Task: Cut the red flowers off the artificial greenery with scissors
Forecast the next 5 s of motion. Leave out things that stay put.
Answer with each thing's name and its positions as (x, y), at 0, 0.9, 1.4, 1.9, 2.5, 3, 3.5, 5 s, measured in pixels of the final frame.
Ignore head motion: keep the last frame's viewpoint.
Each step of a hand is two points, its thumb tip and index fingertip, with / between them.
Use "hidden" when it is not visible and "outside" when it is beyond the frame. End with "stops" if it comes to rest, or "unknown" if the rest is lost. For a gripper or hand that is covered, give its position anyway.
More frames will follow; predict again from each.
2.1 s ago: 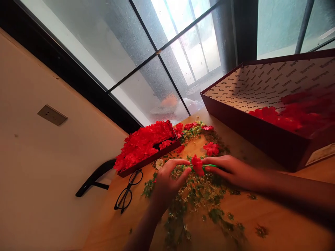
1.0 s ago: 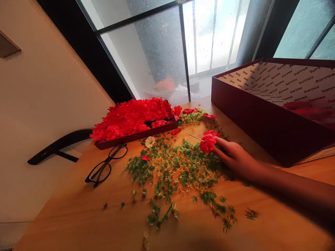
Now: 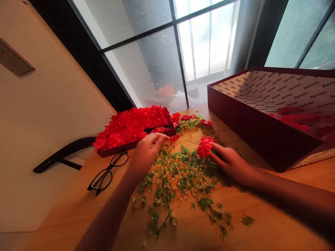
green-handled needle tool: (197, 144) (196, 147) (195, 150) (195, 153) (207, 157) (207, 161) hidden hidden
red artificial flower: (204, 149) (203, 151) (202, 153) (201, 155) (201, 157) (200, 162) (199, 161) hidden
left hand: (165, 139)/(166, 137) (173, 156)/(174, 154) (178, 151)/(173, 151) (183, 154)/(181, 153) (184, 156)/(187, 152) (190, 164)/(194, 162) (194, 163)/(192, 162) (173, 146)/(175, 143)
right hand: (207, 153)/(202, 153) (206, 154)/(203, 155) (206, 157)/(201, 156) (205, 158)/(201, 160) (205, 160)/(201, 164) (205, 165)/(198, 167) (205, 167)/(202, 170) unknown

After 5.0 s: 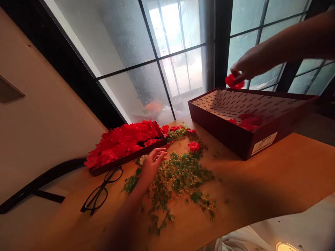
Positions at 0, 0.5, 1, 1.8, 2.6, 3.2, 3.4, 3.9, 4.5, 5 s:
green-handled needle tool: hidden hidden (193, 102) (189, 151) (190, 151) (191, 162) (193, 163) (189, 152) stops
left hand: (165, 153)/(167, 150) (164, 154)/(166, 154) (176, 154)/(180, 152) (169, 145)/(169, 145) (174, 149)/(172, 145) (191, 160)/(190, 158) (196, 163)/(195, 154) (150, 141)/(150, 140) (152, 137)/(152, 135) (146, 133)/(147, 132)

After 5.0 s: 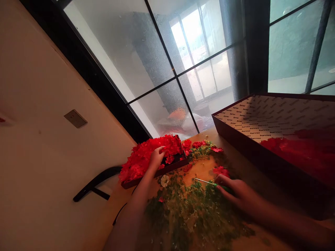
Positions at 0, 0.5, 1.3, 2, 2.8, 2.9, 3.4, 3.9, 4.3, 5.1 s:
green-handled needle tool: (213, 184) (211, 184) (213, 183) (217, 191) (212, 195) (212, 198) (212, 182) (211, 168) (210, 172) (209, 178)
red artificial flower: hidden (170, 156) (173, 158) (195, 185) (205, 193) (206, 197) (216, 206) (220, 175) (217, 177) (216, 181)
left hand: (168, 150)/(169, 148) (166, 156)/(169, 152) (176, 158)/(173, 155) (194, 186)/(193, 181) (204, 196)/(204, 194) (207, 200)/(206, 198) (214, 210)/(213, 208) (194, 179)/(195, 177) (197, 176)/(196, 174) (195, 174)/(195, 172)
right hand: (219, 186)/(216, 188) (218, 188)/(217, 191) (219, 186)/(216, 188) (219, 194)/(218, 195) (218, 200)/(214, 195) (219, 204)/(216, 202) (219, 214)/(217, 213) (223, 177)/(218, 178) (220, 180)/(218, 184) (219, 183)/(217, 184)

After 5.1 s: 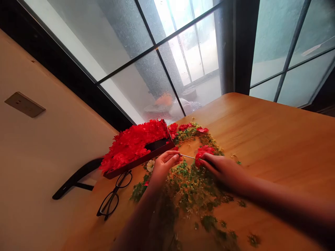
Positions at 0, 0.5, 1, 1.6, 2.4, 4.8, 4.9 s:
green-handled needle tool: (193, 158) (197, 161) hidden hidden hidden hidden (244, 116)
red artificial flower: (199, 160) (198, 161) (198, 169) (200, 172) (198, 173) hidden hidden
left hand: (179, 156)/(179, 154) (184, 160)/(182, 158) (192, 171)/(192, 170) (196, 175)/(194, 173) (193, 173)/(193, 173) (185, 162)/(188, 157) (184, 161)/(187, 160)
right hand: (202, 162)/(200, 162) (201, 164)/(198, 165) (200, 173)/(199, 176) (202, 177)/(202, 179) (202, 177)/(201, 176) unknown

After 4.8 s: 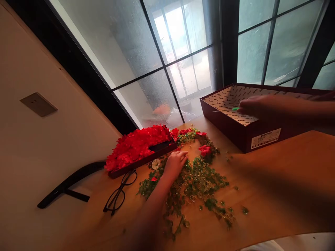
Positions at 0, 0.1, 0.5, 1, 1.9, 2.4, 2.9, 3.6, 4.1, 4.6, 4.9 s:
green-handled needle tool: hidden (232, 119) (242, 121) (199, 155) (200, 158) (200, 163) (199, 157) (199, 158) (199, 159) (199, 160) (197, 169)
red artificial flower: hidden hidden hidden hidden hidden hidden hidden hidden (143, 168) (154, 166) (176, 165)
left hand: (188, 158)/(190, 154) (187, 157)/(189, 156) (183, 155)/(181, 147) (183, 156)/(180, 152) (187, 158)/(185, 154) (196, 161)/(200, 153) (147, 155)/(147, 151) (139, 146)/(139, 149) (142, 167)/(142, 170) (154, 166)/(155, 162) (179, 163)/(176, 163)

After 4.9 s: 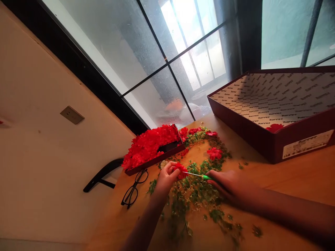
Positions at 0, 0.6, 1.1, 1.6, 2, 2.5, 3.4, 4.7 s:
green-handled needle tool: (202, 176) (203, 174) (204, 174) (206, 178) (207, 183) (205, 175) (202, 164) (204, 165)
red artificial flower: (180, 171) (184, 170) (187, 170) (202, 176) (201, 182) (206, 191) (210, 167) (211, 166)
left hand: (183, 168)/(180, 168) (184, 170)/(181, 168) (184, 172)/(182, 168) (196, 179)/(196, 175) (197, 184)/(197, 182) (202, 194)/(202, 188) (191, 159)/(190, 159) (190, 160)/(193, 158)
right hand: (210, 182)/(211, 185) (210, 180)/(212, 181) (211, 180)/(213, 181) (209, 181)/(212, 183) (210, 188)/(211, 186) (211, 196)/(209, 192) (214, 172)/(214, 170) (215, 173)/(215, 170)

